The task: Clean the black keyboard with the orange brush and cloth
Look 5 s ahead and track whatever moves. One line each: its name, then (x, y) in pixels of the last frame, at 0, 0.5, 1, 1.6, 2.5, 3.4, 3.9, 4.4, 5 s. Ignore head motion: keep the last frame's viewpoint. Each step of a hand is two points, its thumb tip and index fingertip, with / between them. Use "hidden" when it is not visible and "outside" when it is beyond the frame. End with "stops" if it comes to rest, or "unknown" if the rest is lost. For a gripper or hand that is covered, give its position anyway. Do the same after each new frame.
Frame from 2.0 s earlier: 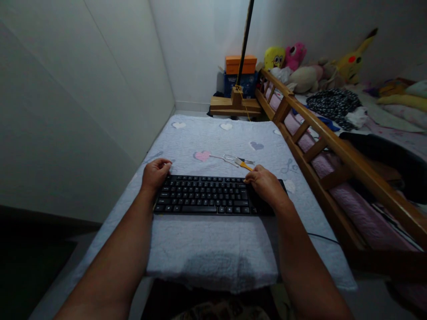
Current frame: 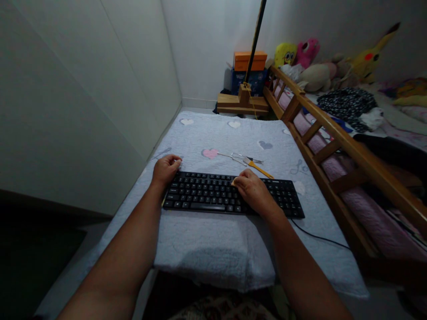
small pale yellow cloth: (234, 183) (237, 180) (237, 183) (253, 182) (250, 182) (229, 187) (233, 187) (234, 186) (242, 189)
right hand: (235, 184)/(233, 188) (237, 181)/(236, 185) (238, 184)/(236, 188) (254, 182)/(251, 186) (252, 183)/(249, 185) (233, 189)/(226, 192) (237, 190)/(231, 193) (237, 188)/(232, 191) (247, 190)/(240, 193)

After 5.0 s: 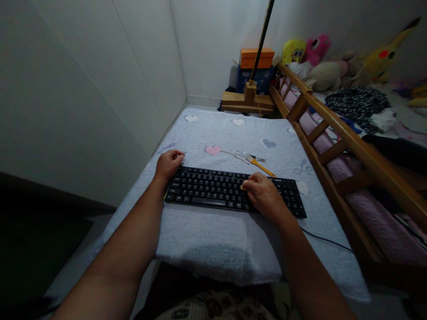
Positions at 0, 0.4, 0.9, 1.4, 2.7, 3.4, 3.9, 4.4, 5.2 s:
small pale yellow cloth: (244, 186) (256, 188) (252, 187) (252, 185) (227, 189) (247, 190) (230, 187) (231, 188) (255, 193)
right hand: (249, 188)/(242, 190) (260, 189)/(254, 194) (256, 187)/(250, 190) (255, 185)/(250, 188) (231, 191)/(225, 195) (251, 192)/(245, 195) (235, 189)/(228, 191) (234, 192)/(228, 195) (258, 192)/(254, 198)

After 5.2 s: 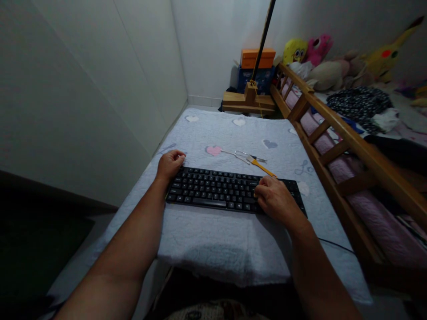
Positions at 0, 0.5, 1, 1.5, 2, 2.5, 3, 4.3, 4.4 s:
small pale yellow cloth: (256, 194) (252, 187) (253, 189) (223, 193) (229, 195) (225, 194) (239, 195) (260, 198) (261, 198)
right hand: (259, 193)/(255, 198) (257, 188)/(252, 192) (258, 188)/(253, 192) (227, 196)/(222, 199) (233, 199)/(229, 202) (229, 197)/(224, 201) (244, 198)/(240, 203) (265, 200)/(259, 203) (266, 200)/(259, 203)

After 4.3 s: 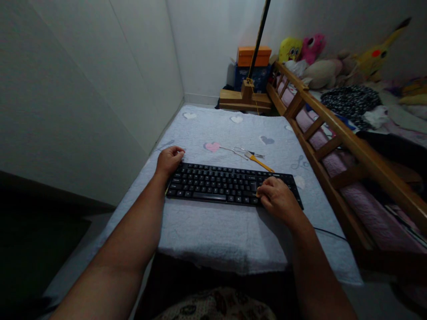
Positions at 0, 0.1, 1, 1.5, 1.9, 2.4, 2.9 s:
small pale yellow cloth: (258, 192) (259, 192) (233, 193) (238, 196) (255, 196) (252, 198) (242, 197)
right hand: (263, 193)/(257, 196) (264, 193)/(257, 196) (238, 197)/(231, 199) (244, 200)/(237, 201) (262, 201)/(254, 201) (257, 202)/(249, 203) (248, 199)/(240, 202)

